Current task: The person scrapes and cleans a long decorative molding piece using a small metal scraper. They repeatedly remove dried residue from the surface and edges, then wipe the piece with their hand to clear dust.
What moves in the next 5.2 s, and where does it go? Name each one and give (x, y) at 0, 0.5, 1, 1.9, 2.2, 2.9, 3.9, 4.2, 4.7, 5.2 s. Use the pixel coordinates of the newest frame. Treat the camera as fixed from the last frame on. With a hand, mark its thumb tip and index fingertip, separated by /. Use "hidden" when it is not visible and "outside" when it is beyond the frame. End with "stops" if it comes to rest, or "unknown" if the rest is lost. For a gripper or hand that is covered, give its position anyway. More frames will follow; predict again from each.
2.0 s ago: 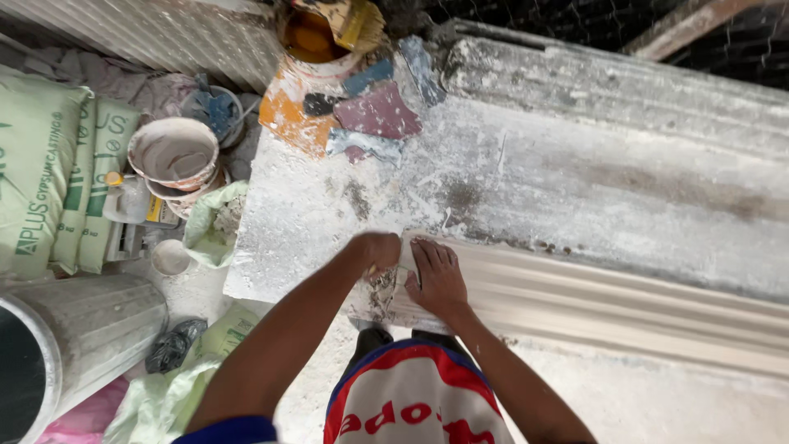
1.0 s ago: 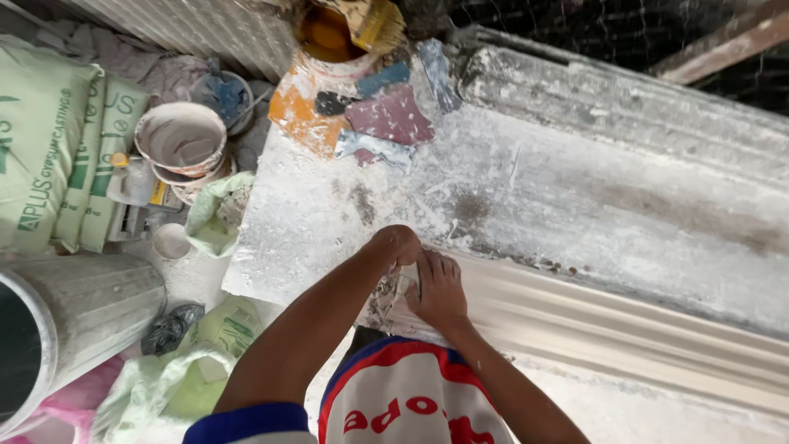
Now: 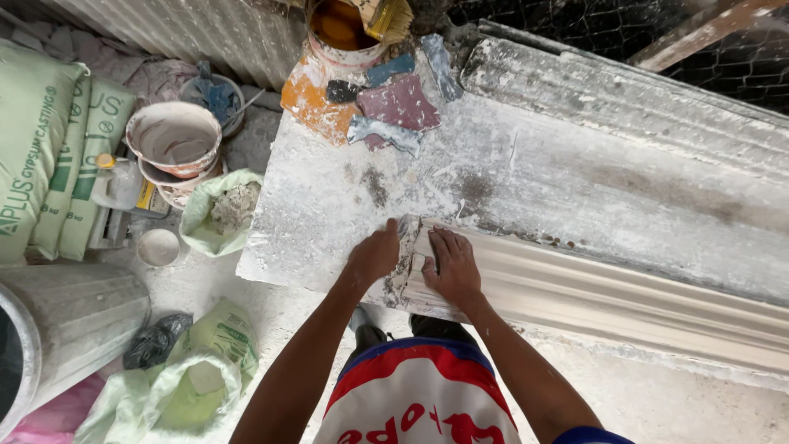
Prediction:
small metal scraper: (401, 231) (432, 231) (476, 247) (486, 251) (466, 243) (440, 224) (457, 226) (471, 232) (476, 243) (502, 249)
left hand: (395, 240)/(393, 226) (420, 253)/(417, 245) (475, 265)/(469, 259) (459, 259)/(460, 242) (433, 269)/(440, 236) (439, 241)/(434, 219) (433, 216)/(457, 215) (437, 219)/(461, 218) (453, 234)/(473, 231) (473, 238)/(491, 234)
right hand: (430, 259)/(434, 232) (446, 257)/(452, 228) (506, 278)/(490, 246) (501, 261)/(486, 244) (484, 257)/(471, 237) (522, 278)/(544, 252) (514, 274)/(539, 255) (524, 279)/(555, 264) (522, 286)/(550, 272) (521, 285)/(548, 272)

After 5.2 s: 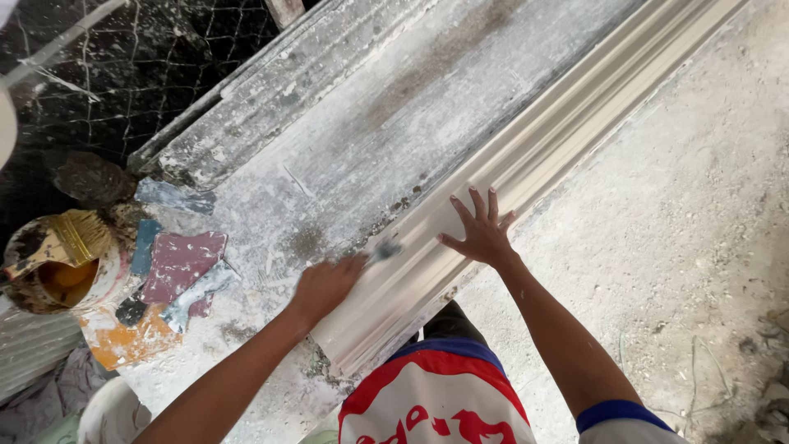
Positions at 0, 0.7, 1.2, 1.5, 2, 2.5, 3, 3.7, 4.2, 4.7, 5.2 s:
small metal scraper: (380, 253) (417, 218) (438, 206) (494, 172) (518, 150) (539, 135) (606, 97) (674, 46) (656, 40) (683, 35) (702, 40)
left hand: (349, 274)/(359, 254) (384, 231)/(398, 210) (406, 227)/(425, 203) (464, 196)/(471, 177) (494, 169)/(498, 152) (517, 148)/(517, 136) (583, 115)/(577, 102) (643, 67)/(648, 49) (634, 52)/(635, 44) (654, 42)/(660, 25) (687, 52)/(694, 30)
right hand: (439, 242)/(454, 201) (460, 230)/(478, 185) (562, 157)/(581, 113) (561, 158)/(578, 115) (563, 158)/(578, 117) (569, 155)/(582, 117) (697, 79)/(711, 32) (712, 60)/(718, 25) (703, 59)/(709, 30) (785, 14)/outside outside

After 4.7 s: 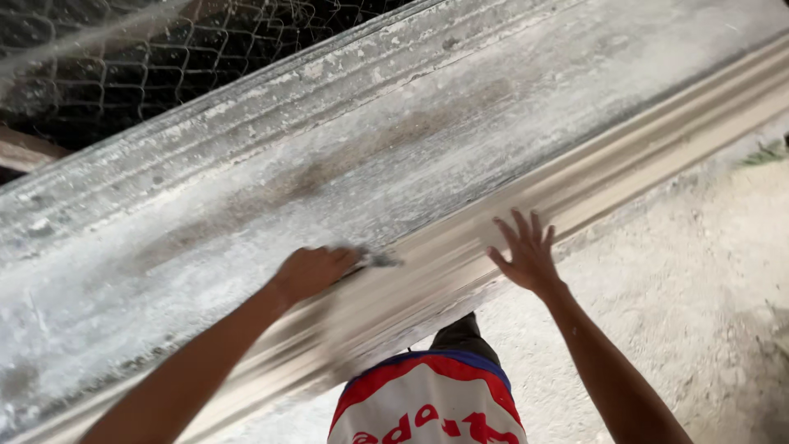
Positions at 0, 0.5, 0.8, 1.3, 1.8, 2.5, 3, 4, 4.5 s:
small metal scraper: (374, 259) (395, 266) (429, 241) (414, 249) (440, 230) (528, 176) (546, 159) (546, 166) (558, 159)
left hand: (337, 265)/(353, 245) (369, 280)/(388, 255) (391, 258)/(405, 235) (381, 257)/(405, 236) (409, 246)/(422, 227) (499, 189)/(511, 170) (508, 174)/(524, 155) (500, 174)/(522, 156) (521, 177)/(541, 162)
right hand: (488, 250)/(499, 217) (535, 219)/(540, 189) (541, 213)/(546, 180) (547, 216)/(562, 176) (548, 217)/(560, 179) (561, 215)/(563, 180) (626, 151)/(633, 121) (622, 160)/(630, 128) (611, 161)/(620, 129)

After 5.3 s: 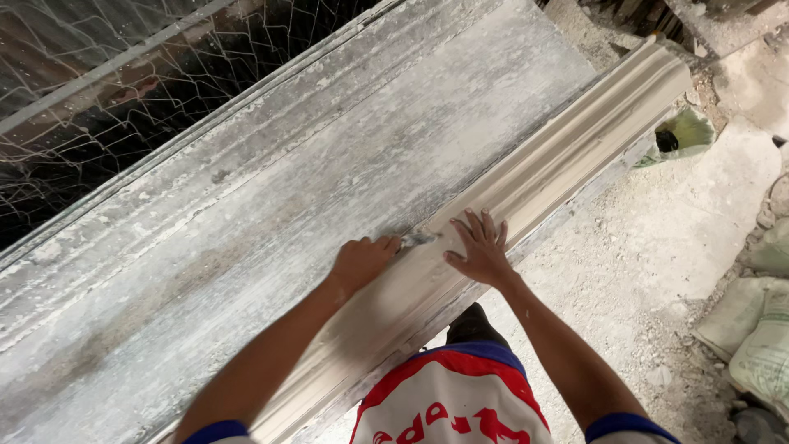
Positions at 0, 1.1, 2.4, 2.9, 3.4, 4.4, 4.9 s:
small metal scraper: (413, 239) (445, 221) (487, 197) (514, 177) (515, 185) (591, 130) (576, 134)
left hand: (378, 260)/(391, 239) (401, 246)/(423, 226) (455, 210)/(469, 192) (476, 188)/(495, 172) (485, 199)/(506, 176) (562, 150)/(573, 132) (541, 152)/(557, 135)
right hand: (446, 254)/(456, 220) (547, 182)/(548, 153) (545, 186)/(555, 153) (579, 171)/(578, 148) (664, 95)/(672, 72) (700, 73)/(705, 58) (699, 74)/(706, 59)

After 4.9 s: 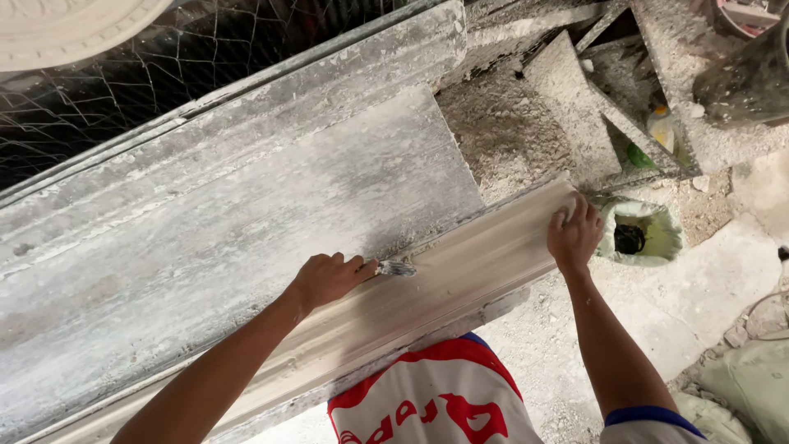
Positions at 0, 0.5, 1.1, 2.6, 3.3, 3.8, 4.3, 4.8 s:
small metal scraper: (390, 268) (395, 270) (431, 257) (484, 229) (514, 211) (556, 187) (554, 213) (652, 265)
left hand: (342, 284)/(366, 266) (349, 281)/(377, 260) (392, 266)/(413, 250) (462, 234)/(479, 217) (495, 215)/(505, 202) (527, 200)/(537, 185) (559, 248)/(554, 233) (533, 240)/(523, 229)
right hand: (562, 213)/(577, 196) (561, 211)/(574, 194) (561, 213)/(573, 195) (564, 218)/(571, 193) (558, 222)/(564, 198) (548, 229)/(560, 209) (589, 240)/(579, 218) (665, 283)/(656, 263)

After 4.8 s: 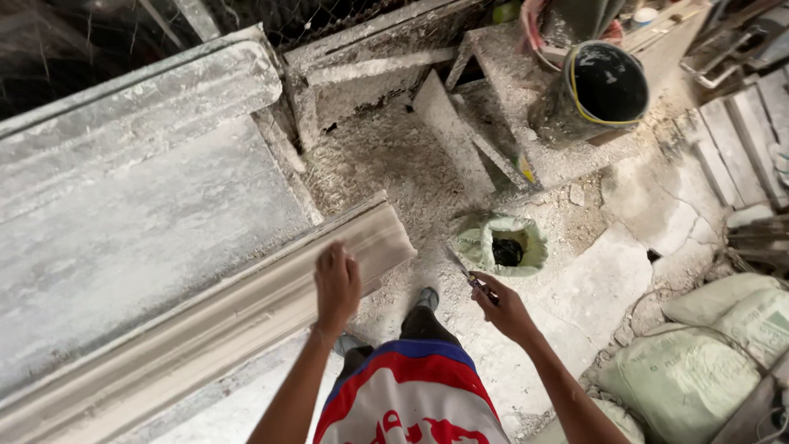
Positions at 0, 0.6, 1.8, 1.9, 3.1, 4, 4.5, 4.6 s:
small metal scraper: (470, 276) (459, 262) (452, 253) (472, 261) (436, 249) (412, 235) (405, 232) (399, 227)
left hand: (349, 257)/(346, 246) (344, 244)/(327, 231) (346, 246)/(330, 231) (344, 247)/(331, 232) (345, 249)/(332, 235) (342, 250)/(328, 236) stops
right hand: (477, 293)/(476, 274) (460, 265)/(453, 255) (456, 258)/(448, 246) (462, 259)/(456, 250) (444, 255)/(443, 245) (417, 244)/(425, 246) (410, 243)/(416, 246) (407, 246)/(415, 250)

